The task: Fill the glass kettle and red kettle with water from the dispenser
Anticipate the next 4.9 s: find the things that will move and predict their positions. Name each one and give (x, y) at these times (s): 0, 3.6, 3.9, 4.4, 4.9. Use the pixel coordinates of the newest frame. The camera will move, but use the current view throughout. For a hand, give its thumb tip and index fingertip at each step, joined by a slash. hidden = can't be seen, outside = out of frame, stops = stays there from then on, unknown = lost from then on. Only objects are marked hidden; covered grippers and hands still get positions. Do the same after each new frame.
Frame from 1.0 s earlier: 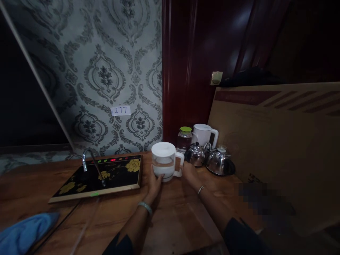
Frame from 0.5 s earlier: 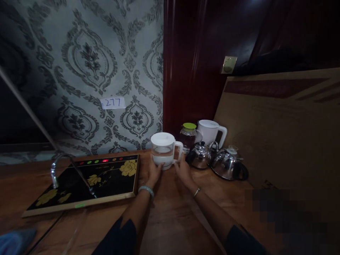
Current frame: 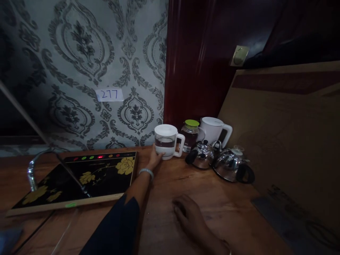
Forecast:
right hand: (178, 207)/(172, 204) (188, 217)/(187, 213) (177, 244)/(176, 227) unknown

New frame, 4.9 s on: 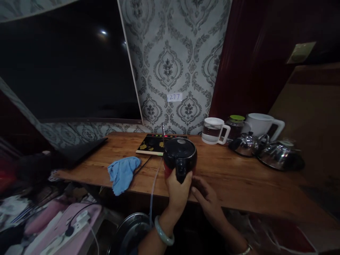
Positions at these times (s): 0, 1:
left hand: (188, 172)/(187, 172) (167, 148)/(175, 144)
right hand: (191, 187)/(187, 179) (182, 190)/(178, 182)

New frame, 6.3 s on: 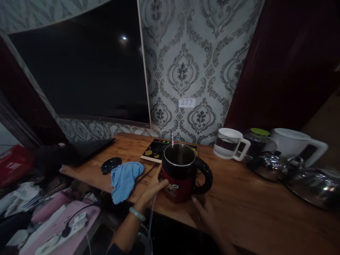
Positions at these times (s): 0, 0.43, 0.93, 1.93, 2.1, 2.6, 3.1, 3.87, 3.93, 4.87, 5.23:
left hand: (167, 180)/(166, 162) (171, 184)/(164, 164) (176, 195)/(161, 180) (166, 187)/(161, 176) (166, 186)/(161, 176) (170, 189)/(162, 177) (172, 190)/(161, 178) (170, 188)/(162, 177) (170, 188)/(162, 176) (167, 187)/(161, 176) (170, 185)/(160, 173)
right hand: (194, 197)/(196, 184) (196, 187)/(192, 179) (196, 186)/(192, 180) (193, 191)/(190, 187) (190, 191)/(187, 187) (192, 192)/(189, 188) (191, 192)/(188, 188) (196, 191)/(197, 183) (195, 190)/(195, 184) (195, 189)/(192, 187) (193, 186)/(191, 186)

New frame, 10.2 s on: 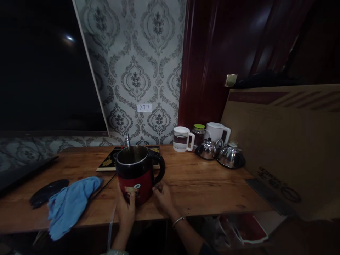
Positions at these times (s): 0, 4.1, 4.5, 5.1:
right hand: (152, 187)/(154, 186) (160, 184)/(158, 178) (160, 189)/(159, 184) (160, 190)/(160, 184)

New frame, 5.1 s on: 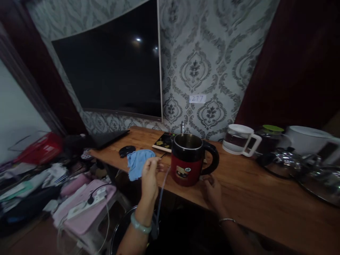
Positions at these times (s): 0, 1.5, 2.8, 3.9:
left hand: (156, 160)/(157, 164) (139, 161)/(139, 156) (139, 159)/(140, 157) (139, 162)/(141, 159)
right hand: (205, 179)/(205, 174) (205, 180)/(204, 175) (205, 181)/(203, 177) (208, 188)/(207, 182)

